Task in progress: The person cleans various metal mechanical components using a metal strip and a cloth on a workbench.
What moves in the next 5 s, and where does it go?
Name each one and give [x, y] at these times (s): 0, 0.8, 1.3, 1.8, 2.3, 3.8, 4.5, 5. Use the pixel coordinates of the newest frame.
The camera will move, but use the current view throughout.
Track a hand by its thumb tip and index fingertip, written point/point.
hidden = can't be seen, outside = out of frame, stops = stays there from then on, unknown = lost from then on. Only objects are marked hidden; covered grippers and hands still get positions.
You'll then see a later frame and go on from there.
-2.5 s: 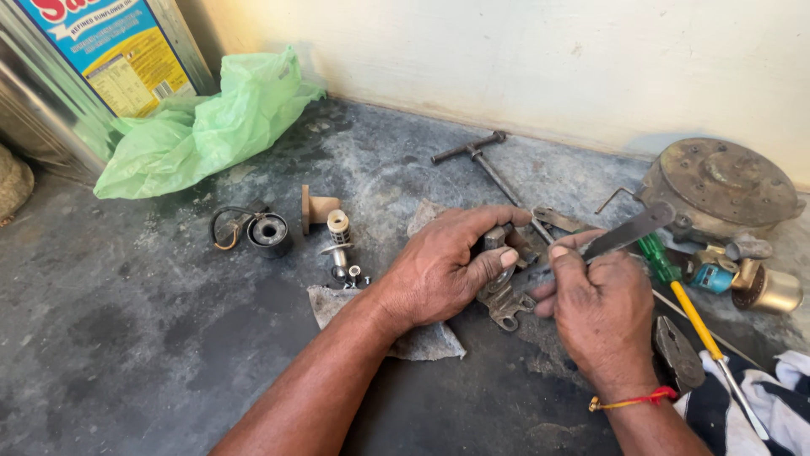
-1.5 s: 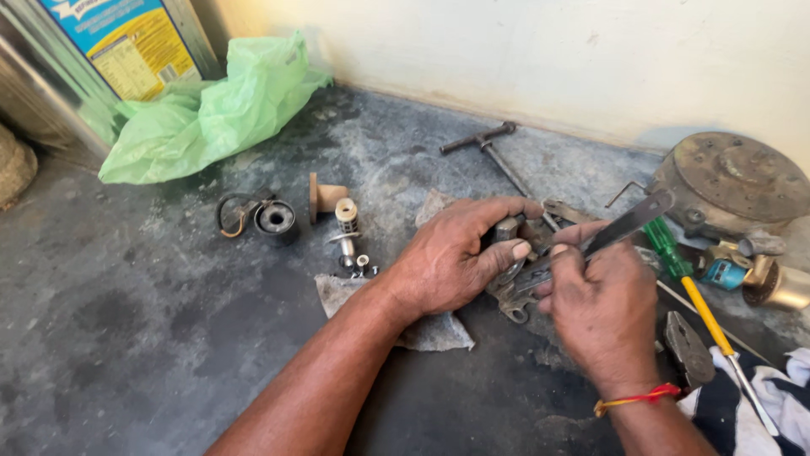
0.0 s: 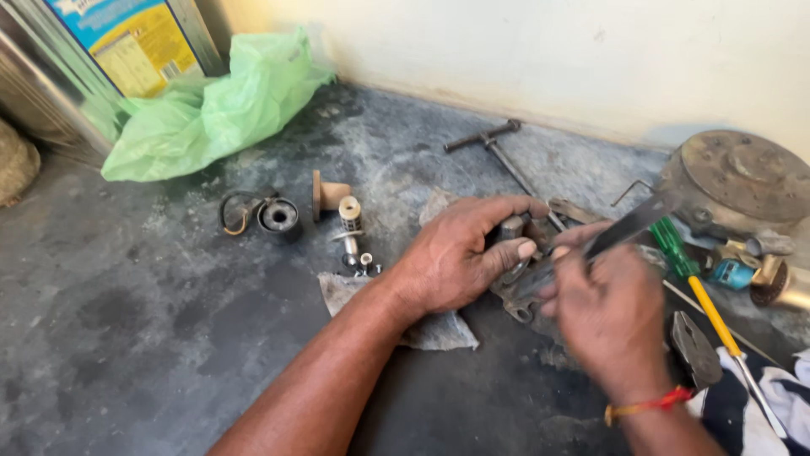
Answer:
flat metal strip blade: [597, 244] [615, 240] [621, 235] [624, 239] [650, 244] [646, 265] [640, 265] [639, 260]
left hand: [535, 250]/[543, 207] [536, 250]/[543, 210] [534, 249]/[544, 209] [536, 251]/[544, 211] [534, 247]/[542, 204] [538, 252]/[542, 210] [518, 235]/[519, 202] [515, 232]/[517, 201]
right hand: [564, 244]/[559, 248] [579, 239]/[573, 245] [583, 235]/[576, 242] [580, 236]/[576, 243] [608, 238]/[602, 239] [600, 256]/[598, 256] [589, 254]/[588, 246] [591, 249]/[589, 242]

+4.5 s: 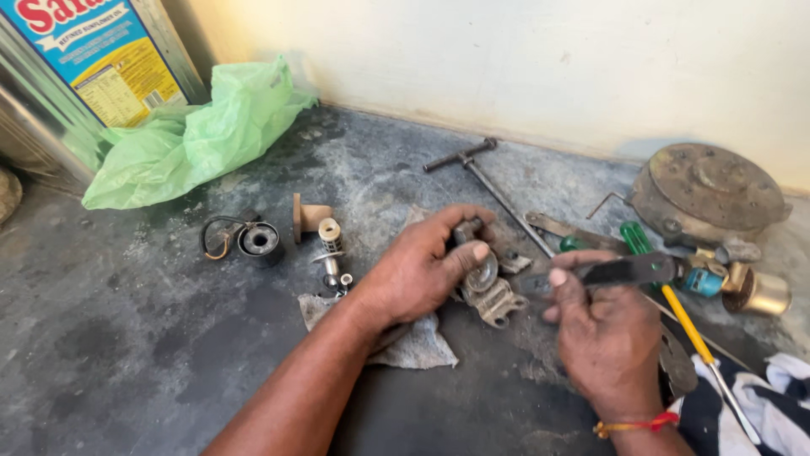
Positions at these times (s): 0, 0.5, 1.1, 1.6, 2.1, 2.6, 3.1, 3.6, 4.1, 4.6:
flat metal strip blade: [604, 275] [602, 270] [588, 267] [590, 273] [597, 272] [603, 271] [576, 287] [555, 311] [560, 292] [552, 304]
grey metal valve body with bracket: [482, 270] [479, 270] [479, 267] [483, 268] [482, 264] [468, 264] stops
left hand: [487, 251]/[488, 218] [483, 248]/[485, 217] [483, 243]/[487, 215] [487, 244]/[488, 214] [493, 280]/[475, 202] [481, 265]/[490, 206] [481, 266]/[488, 196] stops
right hand: [555, 267]/[555, 259] [557, 262]/[555, 255] [549, 260]/[546, 256] [552, 264]/[551, 259] [551, 264]/[550, 257] [540, 286]/[541, 261] [518, 303]/[523, 291] [501, 306]/[496, 293] [504, 300]/[503, 293] [500, 306]/[500, 293]

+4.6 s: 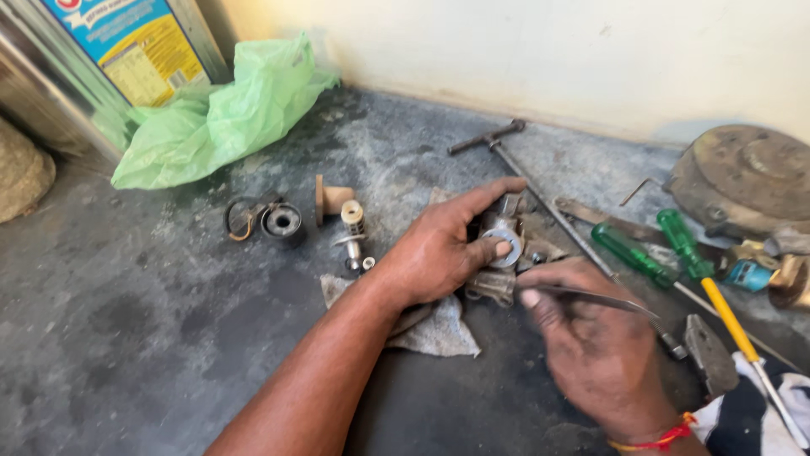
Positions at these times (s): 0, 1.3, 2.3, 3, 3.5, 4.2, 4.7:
flat metal strip blade: [587, 295] [600, 294] [561, 319] [622, 260] [591, 261] [612, 250] [607, 256]
left hand: [510, 249]/[522, 181] [513, 254]/[521, 193] [519, 252]/[519, 194] [514, 256]/[506, 201] [514, 262]/[506, 210] stops
right hand: [531, 295]/[530, 282] [540, 291]/[533, 276] [513, 315]/[526, 284] [567, 263]/[581, 248] [539, 271]/[554, 255] [552, 267]/[564, 253] [541, 271]/[553, 254]

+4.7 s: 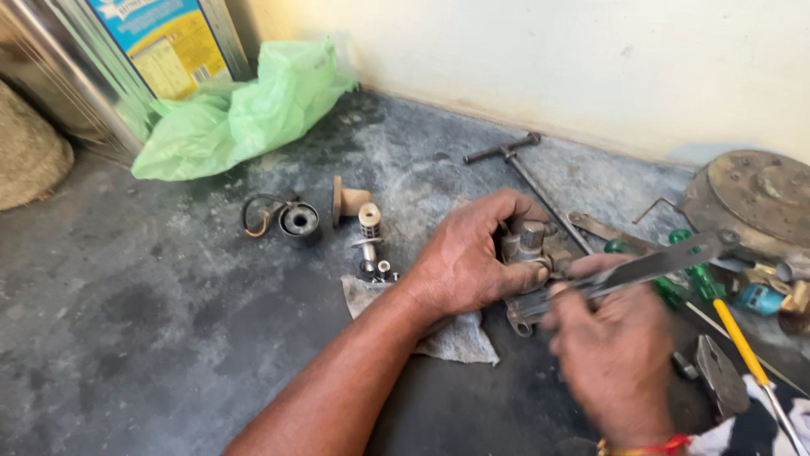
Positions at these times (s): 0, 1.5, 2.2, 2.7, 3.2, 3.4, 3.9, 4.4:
flat metal strip blade: [628, 274] [637, 294] [639, 294] [643, 285] [629, 292] [647, 289] [638, 288] [648, 283]
left hand: [536, 274]/[533, 226] [535, 261]/[521, 211] stops
right hand: [561, 284]/[573, 268] [569, 296]/[576, 285] [567, 303]/[567, 288] [577, 298]/[575, 279] [563, 299]/[566, 282] [571, 296]/[574, 281] [573, 296]/[577, 281] [573, 289]/[576, 272]

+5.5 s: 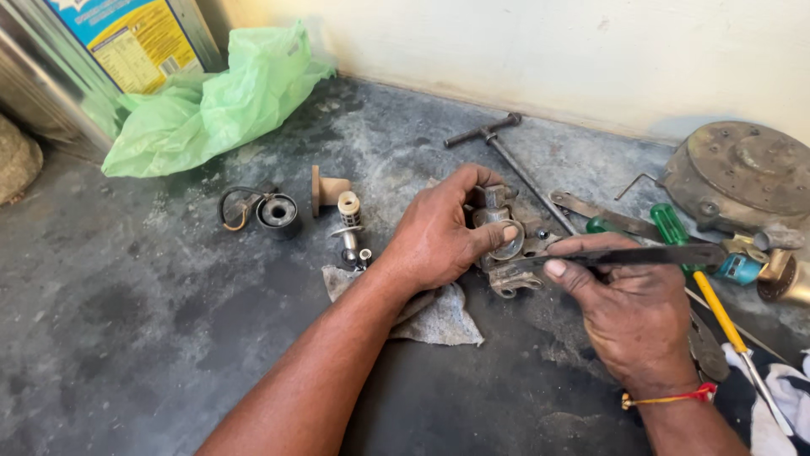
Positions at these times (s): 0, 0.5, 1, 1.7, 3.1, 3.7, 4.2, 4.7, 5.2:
flat metal strip blade: [615, 257] [615, 258] [618, 257] [602, 268] [580, 260] [589, 253] [580, 268] [574, 252] [550, 274]
right hand: [551, 269]/[555, 253] [551, 269]/[553, 255] [551, 269]/[555, 256] [538, 279]/[540, 263] [515, 275]/[520, 258] [528, 273]/[530, 257] [518, 280]/[520, 267] [516, 270]/[514, 258] [495, 290]/[494, 277]

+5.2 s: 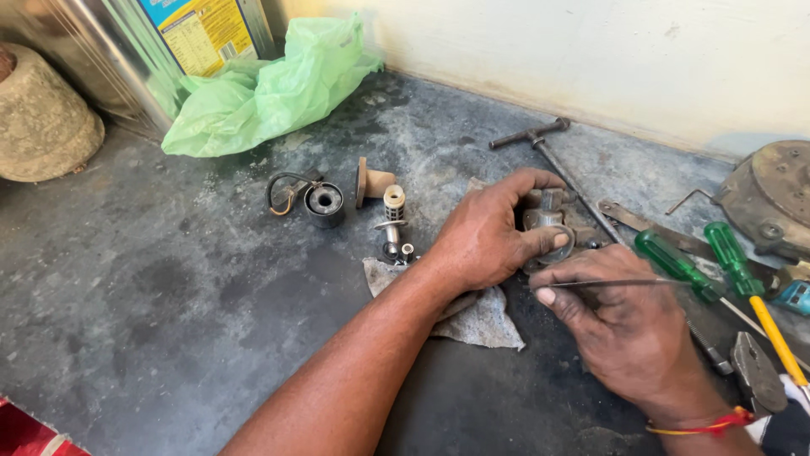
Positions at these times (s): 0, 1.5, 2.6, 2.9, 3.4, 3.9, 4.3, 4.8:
flat metal strip blade: [607, 282] [648, 238] [692, 236] [691, 234] [688, 251] [668, 249] [657, 249] [661, 239]
grey metal valve body with bracket: [548, 241] [555, 253] [555, 252] [557, 255] stops
left hand: [564, 239]/[554, 182] [564, 250]/[584, 196] [575, 241]/[559, 198] [580, 238]/[542, 214] [568, 247]/[553, 232] stops
right hand: [545, 293]/[545, 280] [591, 265]/[614, 258] [619, 254]/[633, 251] [630, 247]/[627, 247] [615, 244]/[643, 240] [606, 255]/[623, 250] [600, 256]/[617, 249] [606, 253]/[615, 250]

